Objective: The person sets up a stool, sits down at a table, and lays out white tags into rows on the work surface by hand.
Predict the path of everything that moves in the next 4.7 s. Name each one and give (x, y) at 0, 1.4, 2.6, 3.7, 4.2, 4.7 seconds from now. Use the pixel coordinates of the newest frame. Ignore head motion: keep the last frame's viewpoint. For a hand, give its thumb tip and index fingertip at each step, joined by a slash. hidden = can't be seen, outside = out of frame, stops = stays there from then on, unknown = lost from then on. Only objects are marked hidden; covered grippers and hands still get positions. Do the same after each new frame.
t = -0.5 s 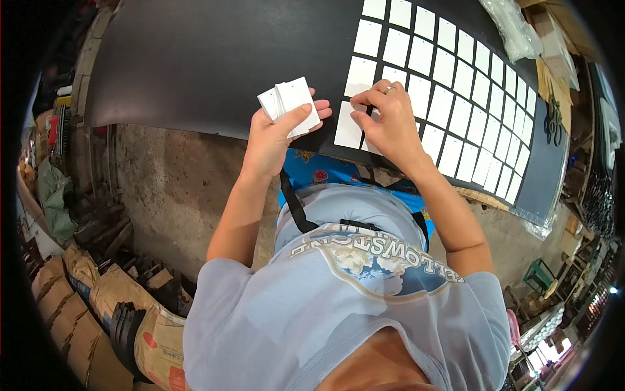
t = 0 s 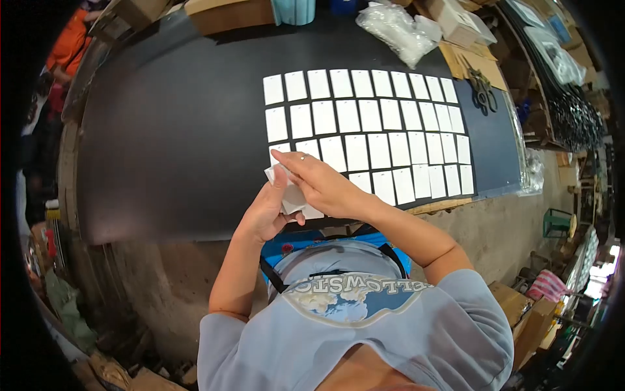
stack of white tags: (287, 191) (360, 44) stops
small bundle of white tag strings: hidden outside outside (380, 4) outside (502, 64)
left hand: (273, 160)/(305, 177) (216, 119)/(211, 113) (216, 121)/(213, 115) (221, 120)/(219, 115) stops
right hand: (293, 172)/(274, 150) (376, 22)/(382, 7) (396, 17)/(400, 4) (388, 9)/(387, 7) outside (490, 47)/(490, 44)

